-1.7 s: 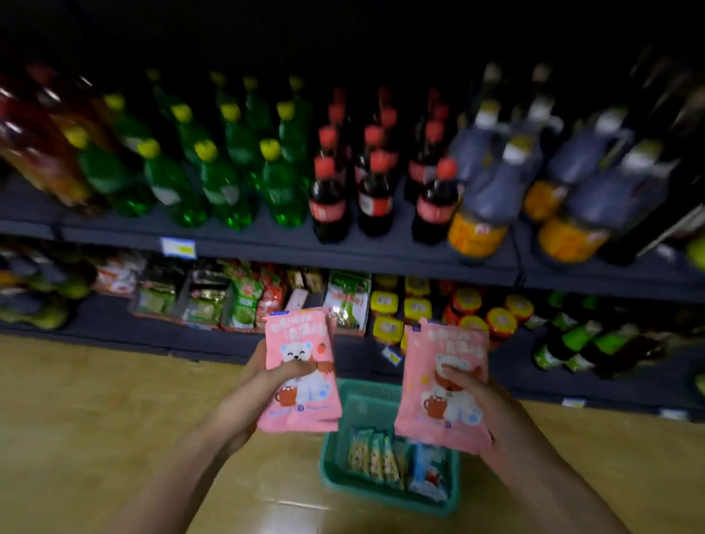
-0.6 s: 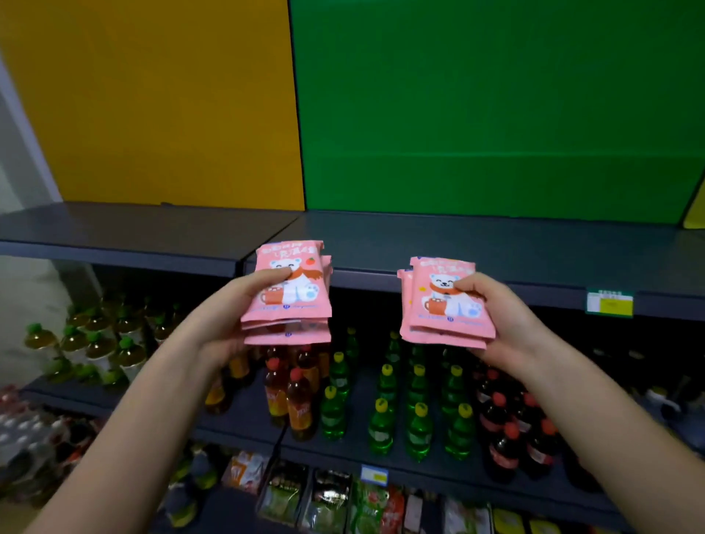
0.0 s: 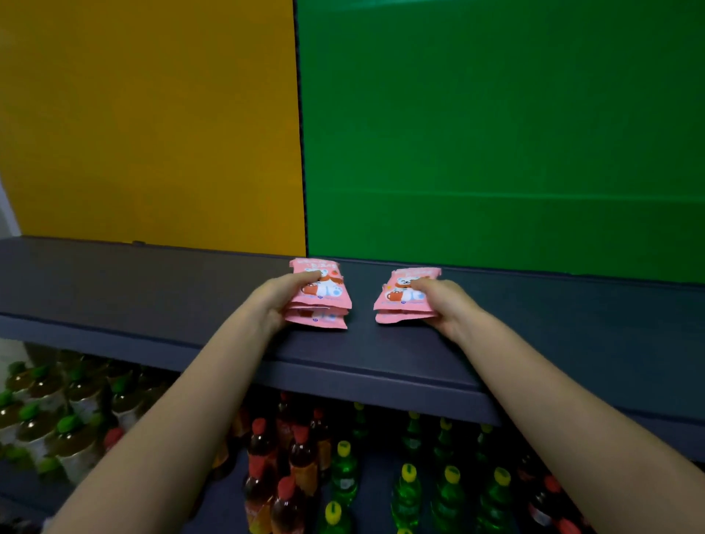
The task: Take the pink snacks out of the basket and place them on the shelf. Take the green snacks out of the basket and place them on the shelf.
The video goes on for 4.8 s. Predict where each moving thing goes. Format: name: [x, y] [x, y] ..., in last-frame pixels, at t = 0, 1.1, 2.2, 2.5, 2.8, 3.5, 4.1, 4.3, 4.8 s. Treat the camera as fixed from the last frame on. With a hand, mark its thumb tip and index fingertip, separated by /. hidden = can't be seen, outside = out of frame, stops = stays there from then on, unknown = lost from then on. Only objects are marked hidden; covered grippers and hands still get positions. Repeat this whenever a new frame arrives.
pink snack packet stack: [318, 293] [337, 267] stops
pink snack packet stack: [407, 295] [391, 276] stops
left hand: [326, 279]/[325, 289] [359, 286]/[361, 292] outside outside outside outside outside outside outside
right hand: [410, 287]/[405, 288] [467, 317]/[458, 306] unknown

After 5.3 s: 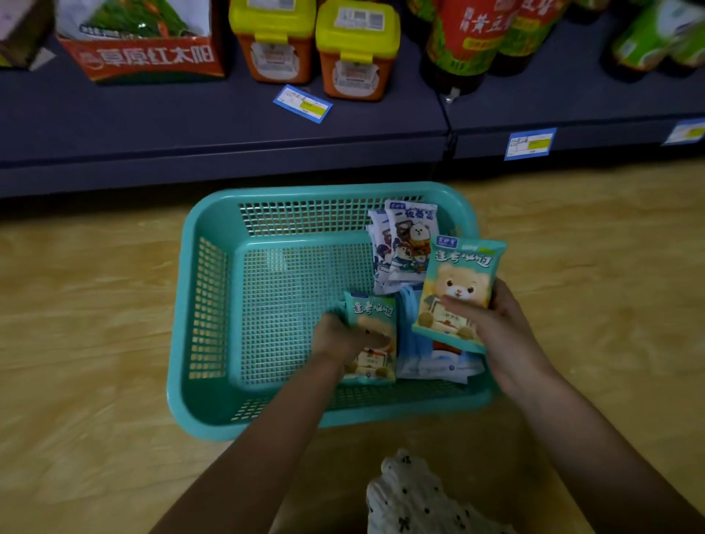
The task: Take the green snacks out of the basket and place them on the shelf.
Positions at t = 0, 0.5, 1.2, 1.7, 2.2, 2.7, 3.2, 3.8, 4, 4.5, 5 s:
green snack packet stack: [458, 293] [430, 290] hidden hidden hidden hidden hidden hidden hidden hidden hidden
green snack packet stack: [369, 338] [349, 334] hidden hidden hidden hidden hidden hidden hidden hidden hidden
left hand: [392, 346]/[367, 330] [382, 339]/[345, 318] unknown
right hand: [439, 299]/[457, 270] [418, 296]/[429, 270] unknown

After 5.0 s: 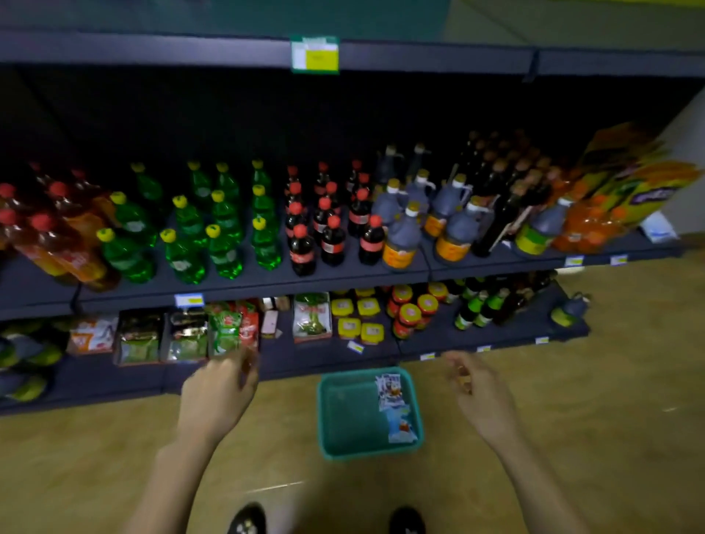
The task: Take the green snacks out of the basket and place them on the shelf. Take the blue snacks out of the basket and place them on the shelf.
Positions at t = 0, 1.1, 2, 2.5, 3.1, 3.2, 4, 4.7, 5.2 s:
blue snack packet stack: [400, 424] [400, 424] [411, 426] [425, 425] [427, 422] [428, 417] [426, 296] [242, 139] outside
blue snack packet stack: hidden hidden [394, 420] [402, 420] [405, 425] [406, 423] [298, 315] outside outside
left hand: [258, 362]/[252, 360] [369, 412]/[367, 413] [399, 423]/[392, 429] [411, 424]/[399, 424] [408, 427]/[409, 427] [407, 426]/[408, 425] [324, 339]/[306, 310] outside outside
right hand: [446, 378]/[441, 360] [401, 411]/[404, 410] [405, 423]/[408, 422] [420, 419]/[421, 418] [422, 416]/[423, 414] [423, 412]/[423, 409] [414, 293]/[414, 284] [234, 126]/[227, 122] outside

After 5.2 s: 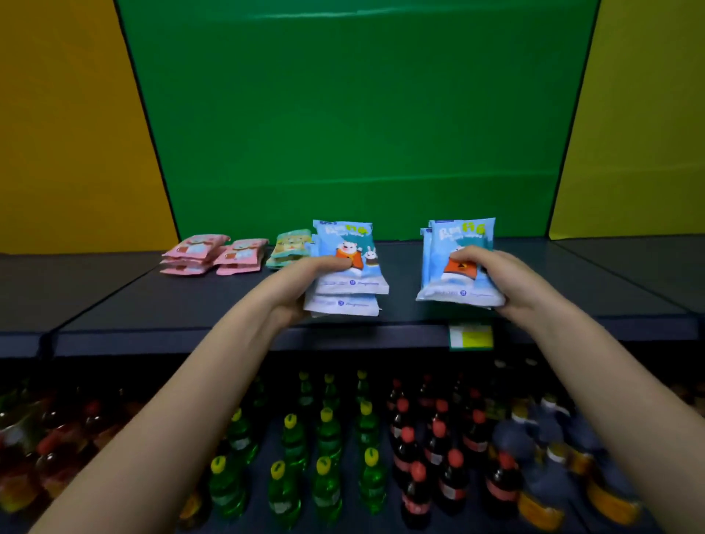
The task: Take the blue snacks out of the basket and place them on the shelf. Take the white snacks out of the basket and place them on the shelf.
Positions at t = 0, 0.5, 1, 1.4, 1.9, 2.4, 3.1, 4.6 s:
blue snack packet stack: [459, 262] [448, 246] [441, 252] [447, 253] stops
blue snack packet stack: [345, 268] [397, 242] [398, 249] stops
left hand: [353, 265]/[358, 269] [403, 240]/[403, 244] [386, 243]/[372, 243] [350, 253]/[350, 258] outside outside outside outside
right hand: [448, 255]/[448, 261] [440, 243]/[441, 247] [444, 239]/[455, 249] [486, 254]/[482, 251] outside outside outside outside

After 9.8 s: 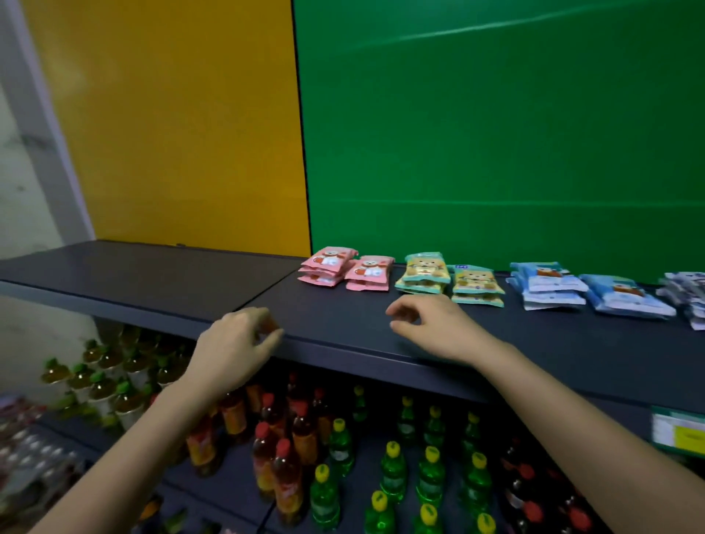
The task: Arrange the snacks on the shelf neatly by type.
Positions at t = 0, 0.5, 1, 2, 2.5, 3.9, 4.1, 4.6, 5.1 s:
pink polar bear snack packet: hidden hidden hidden [368, 298] [357, 312] stops
left hand: [284, 325]/[276, 325] [306, 261]/[303, 263] [345, 253]/[320, 260] [307, 278]/[302, 278] [292, 286]/[316, 276] [334, 274]/[342, 253] [326, 253]/[329, 255] [416, 253]/[399, 252] [442, 266]/[416, 270]
right hand: [390, 320]/[383, 312] [370, 265]/[376, 253] [355, 266]/[386, 256] [360, 285]/[376, 270] [345, 295]/[360, 282] [359, 268]/[368, 262] [366, 257]/[366, 256] [472, 264]/[489, 274] [461, 275]/[493, 284]

